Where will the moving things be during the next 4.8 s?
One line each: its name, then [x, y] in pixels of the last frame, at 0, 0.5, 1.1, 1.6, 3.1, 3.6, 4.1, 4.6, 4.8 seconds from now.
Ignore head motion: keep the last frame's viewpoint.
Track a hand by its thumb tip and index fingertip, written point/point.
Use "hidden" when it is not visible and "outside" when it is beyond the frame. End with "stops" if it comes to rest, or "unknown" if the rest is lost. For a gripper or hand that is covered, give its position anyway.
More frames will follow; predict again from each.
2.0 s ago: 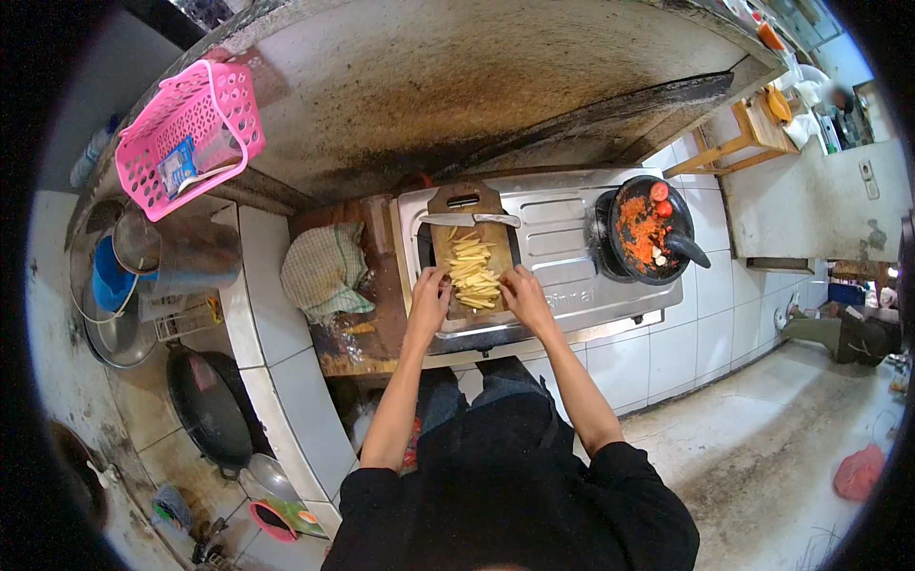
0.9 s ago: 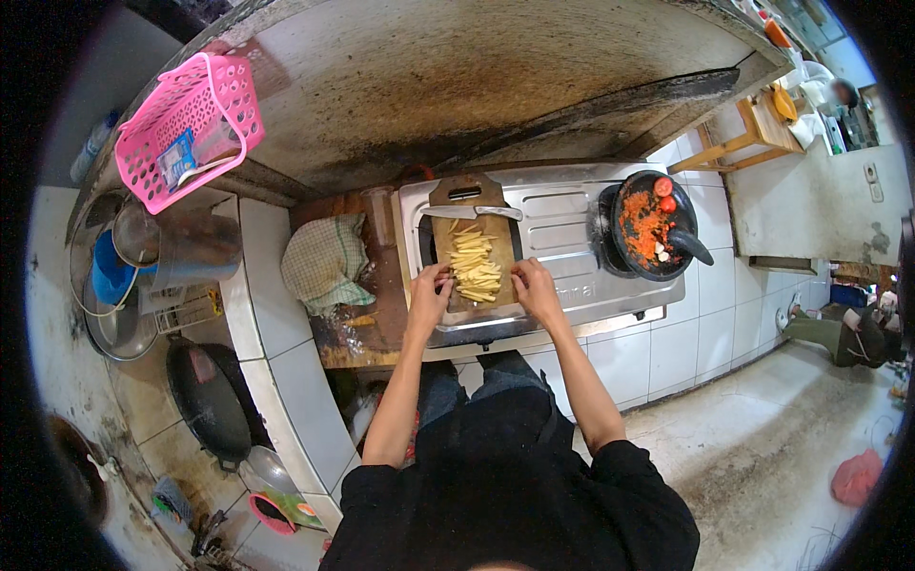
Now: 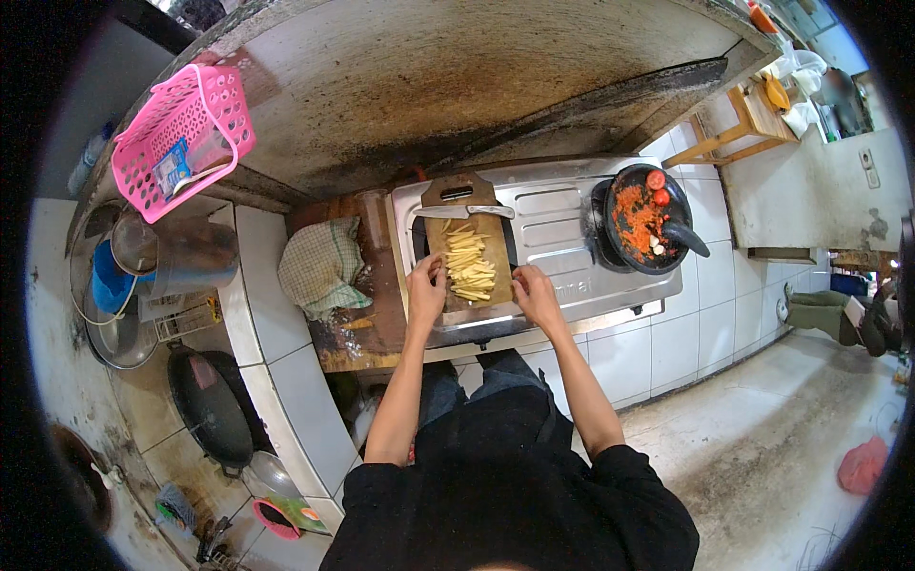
pink plastic water scoop: [202, 371] [202, 371] [202, 371] [202, 371] [232, 373] [242, 430] [249, 457] [238, 400] [238, 385]
left hand: [442, 270]/[440, 255] [425, 279]/[419, 263] [379, 300]/[364, 281] [272, 430]/[263, 418] [278, 500]/[281, 497] [262, 461]/[266, 461] [275, 451]/[277, 452] [265, 461]/[275, 463] [258, 464]/[267, 466]
right hand: [517, 282]/[518, 276] [515, 261]/[515, 254] [457, 252]/[456, 244] [290, 364]/[289, 358] [235, 375]/[227, 359] [241, 441]/[234, 429] [244, 459]/[231, 453] [236, 420]/[238, 414] [233, 409]/[236, 403]

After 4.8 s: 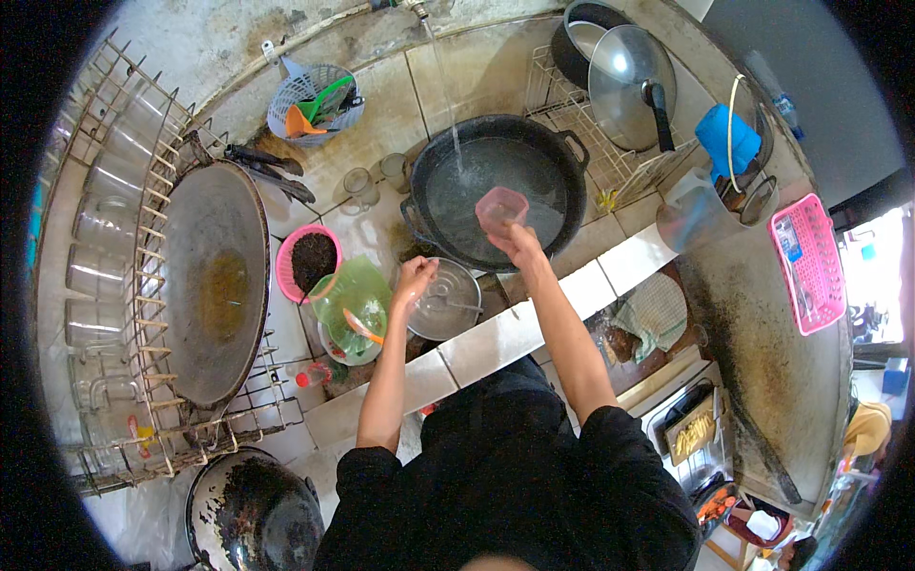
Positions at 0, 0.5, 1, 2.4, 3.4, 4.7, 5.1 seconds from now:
pink plastic water scoop: [500, 210] [497, 209] [485, 215] [485, 215] [485, 215] [485, 215] [477, 218]
orange rice paddle: [356, 323] [356, 323] [356, 323] [356, 323] [354, 342] [367, 299] [362, 288]
dark scouring pad: hidden [411, 249] [411, 249] [405, 256] [393, 244] [385, 243] [397, 248]
translucent green plate: [350, 298] [346, 318] stops
left hand: [434, 261]/[433, 273] [423, 267]/[421, 273] [410, 281]/[406, 284] [384, 370]/[380, 363] [387, 334]/[384, 345] [362, 324]/[375, 332] [370, 318]/[373, 313]
right hand: [501, 222]/[498, 219] [487, 224]/[481, 225] [462, 251]/[457, 237] [407, 259]/[405, 257] [402, 254]/[399, 239] [398, 250]/[393, 239] [494, 201]/[512, 201]

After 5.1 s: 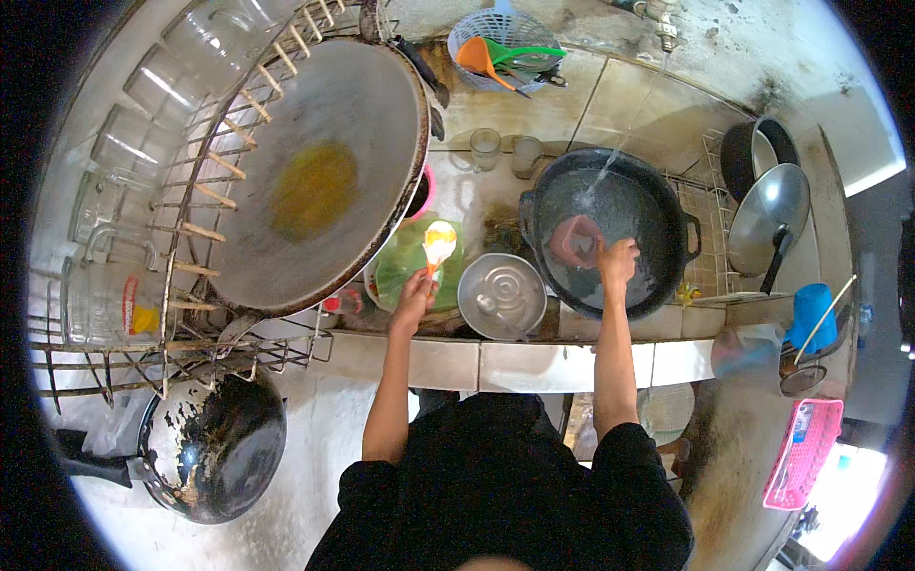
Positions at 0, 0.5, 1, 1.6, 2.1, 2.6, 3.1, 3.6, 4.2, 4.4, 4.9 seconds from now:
pink plastic water scoop: [576, 241] [584, 240] [584, 253] [490, 231] [460, 244] [467, 239] [462, 248] [460, 251] [477, 246] [479, 245] [471, 247]
orange rice paddle: [439, 243] [446, 240] [461, 250] [456, 247] [447, 246] [438, 245] [434, 255] [439, 253] stops
left hand: [430, 275]/[435, 271] [436, 273]/[434, 257] [450, 278]/[448, 259] [450, 269]/[454, 270] [449, 257]/[453, 261] [438, 260]/[446, 265] [433, 271]/[443, 267] [443, 270]/[451, 273] [443, 271]/[453, 268] stops
right hand: [603, 238]/[617, 247] [599, 248]/[611, 229] [598, 261]/[614, 246] [516, 234]/[521, 224] [479, 246]/[490, 233] [478, 242]/[500, 225] [471, 254]/[495, 236] [470, 258]/[494, 240] [489, 253]/[513, 236] stops

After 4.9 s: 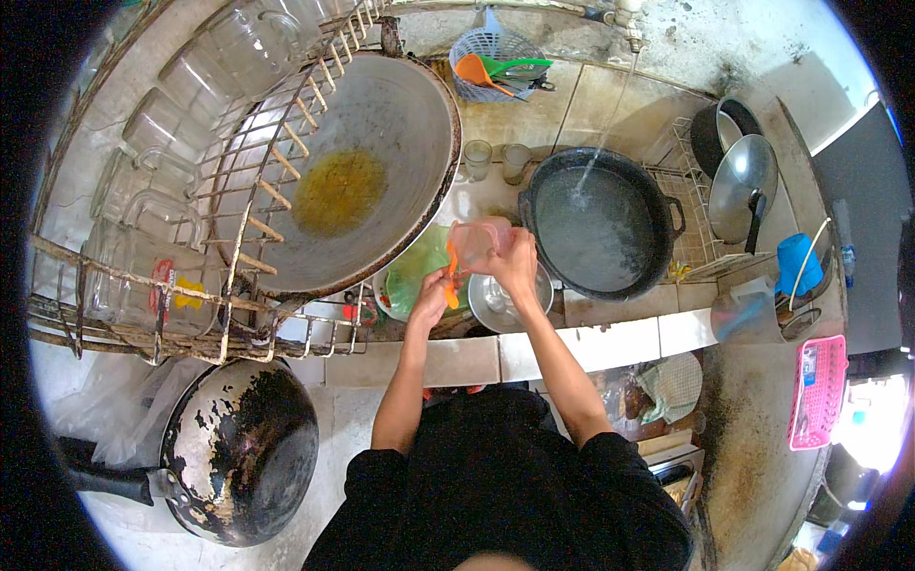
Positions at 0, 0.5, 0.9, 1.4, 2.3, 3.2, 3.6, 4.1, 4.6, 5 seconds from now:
pink plastic water scoop: [479, 246] [484, 242] [484, 243] [486, 246] [465, 252] [421, 263] [426, 260] [432, 258] [439, 246] [576, 225]
orange rice paddle: [452, 257] [454, 254] [454, 256] [455, 252] [440, 257] [431, 273] [434, 276] [439, 277] [440, 275] [443, 265]
left hand: [451, 274]/[460, 268] [451, 274]/[460, 268] [452, 274]/[460, 269] [452, 275]/[455, 264] [443, 284]/[442, 280] [424, 294]/[424, 296] [430, 294]/[430, 298] [438, 294]/[439, 284] [439, 290]/[435, 272] [436, 278]/[435, 273]
right hand: [493, 251]/[513, 231] [496, 249]/[515, 230] [496, 250]/[515, 230] [497, 249]/[516, 229] [486, 247]/[503, 230] [446, 263]/[461, 236] [447, 260]/[460, 231] [450, 267]/[462, 233] [458, 255]/[471, 222] [581, 230]/[606, 225]

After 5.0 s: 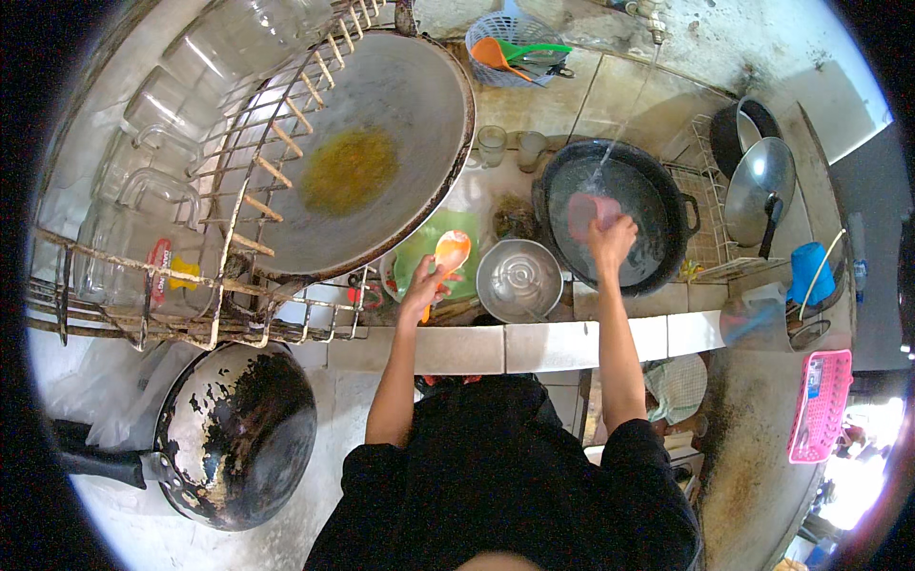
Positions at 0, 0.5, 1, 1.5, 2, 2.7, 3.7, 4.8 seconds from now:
pink plastic water scoop: [592, 217] [635, 212] stops
metal spoon: [525, 305] [519, 291] [513, 276] [507, 261] [480, 249] [468, 252] [472, 251] [470, 263]
right hand: [594, 222]/[620, 218] [522, 281]/[523, 275] [518, 299]/[518, 295] [523, 277]/[524, 276] [503, 274]/[492, 247] [494, 269]/[487, 252] [493, 268]/[488, 250] [485, 271]/[485, 268]

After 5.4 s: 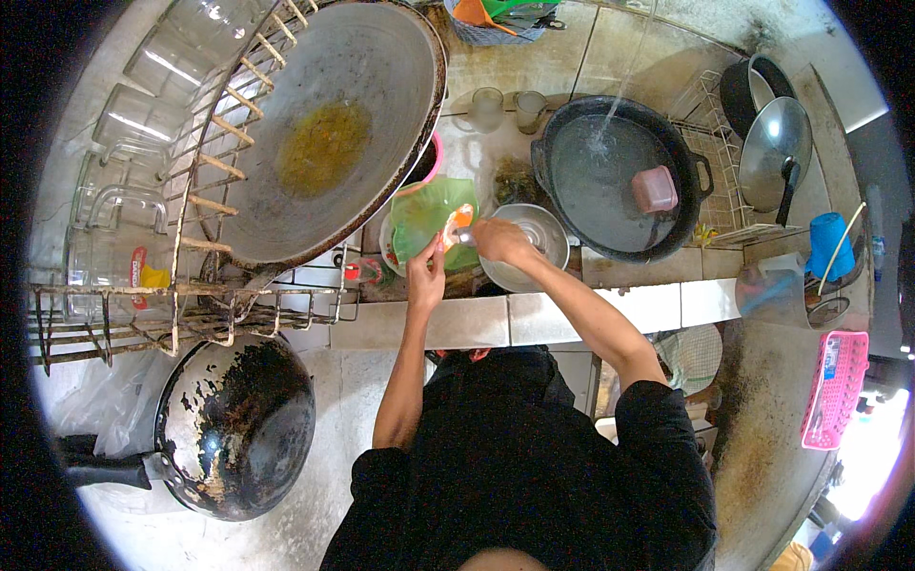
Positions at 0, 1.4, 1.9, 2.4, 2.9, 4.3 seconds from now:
metal spoon: [465, 236] [467, 205] [462, 213] [458, 233] [469, 208] [462, 217]
right hand: [480, 243]/[481, 239] [490, 218]/[491, 209] [478, 227]/[479, 222] [476, 246]/[473, 238] [490, 223]/[487, 214] [481, 232]/[463, 218]

